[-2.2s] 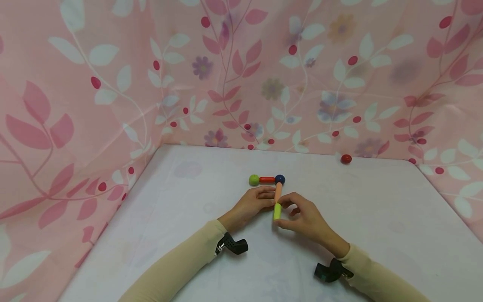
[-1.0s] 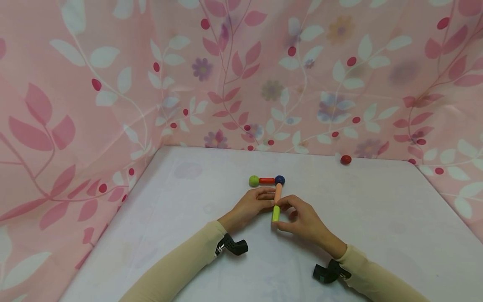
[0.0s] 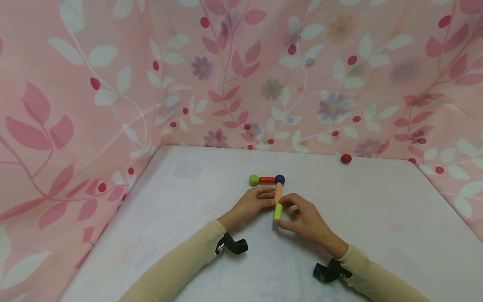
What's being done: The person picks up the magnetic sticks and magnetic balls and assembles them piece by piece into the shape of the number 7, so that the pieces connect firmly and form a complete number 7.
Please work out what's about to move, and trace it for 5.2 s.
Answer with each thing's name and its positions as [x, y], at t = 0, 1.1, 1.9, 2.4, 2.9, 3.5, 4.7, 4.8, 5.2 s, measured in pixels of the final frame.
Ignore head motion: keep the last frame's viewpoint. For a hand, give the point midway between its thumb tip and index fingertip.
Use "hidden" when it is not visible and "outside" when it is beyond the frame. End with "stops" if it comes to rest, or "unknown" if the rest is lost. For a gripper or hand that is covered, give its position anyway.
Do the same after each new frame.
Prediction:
yellow-green magnetic stick: [278, 211] [286, 205] [296, 204] [289, 202] stops
right hand: [276, 215] [282, 210] [283, 205] [283, 203] [282, 202] [281, 204] [285, 200] [285, 200] [286, 204]

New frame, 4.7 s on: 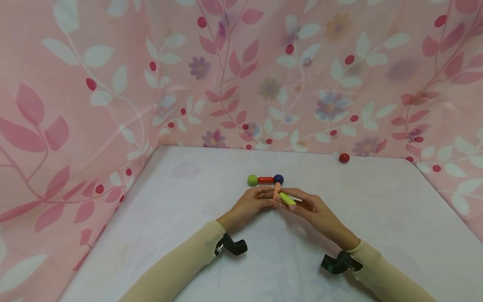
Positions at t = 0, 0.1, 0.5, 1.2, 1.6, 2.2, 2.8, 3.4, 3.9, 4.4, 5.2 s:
yellow-green magnetic stick: [288, 199] [287, 199] [288, 202] [284, 207] [280, 212] [277, 214] stops
right hand: [283, 200] [284, 200] [284, 204] [281, 210] [279, 215] [275, 217] [273, 216] [273, 215] [273, 215] [278, 208] [313, 169]

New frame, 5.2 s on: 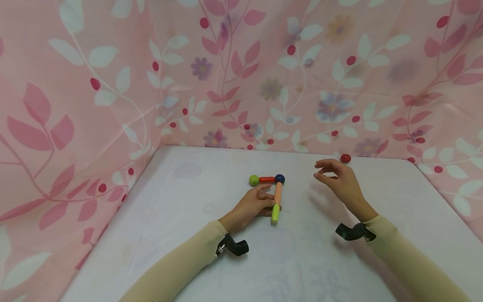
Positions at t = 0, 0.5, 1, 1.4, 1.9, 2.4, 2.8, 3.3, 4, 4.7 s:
red magnetic ball: [346, 159] [346, 159] [346, 159] [346, 159] [346, 159] [346, 161] [347, 162] [346, 163] [342, 163] [330, 165]
right hand: [314, 170] [328, 157] [341, 153] [346, 153] [346, 156] [346, 160] [344, 163] [344, 163] [340, 163] [328, 165]

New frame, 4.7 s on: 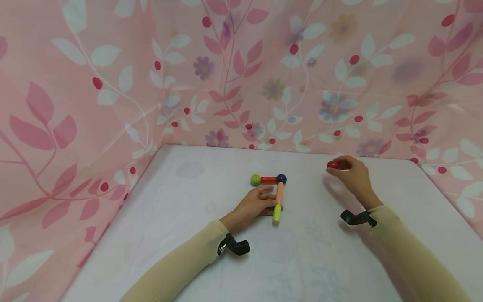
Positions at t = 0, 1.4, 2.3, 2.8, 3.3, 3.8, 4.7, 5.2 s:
red magnetic ball: [332, 165] [310, 185] [299, 199] [293, 207] [285, 215] [282, 222] [276, 226] [275, 227]
right hand: [330, 165] [307, 186] [295, 201] [288, 210] [281, 219] [276, 224] [272, 230] [272, 229]

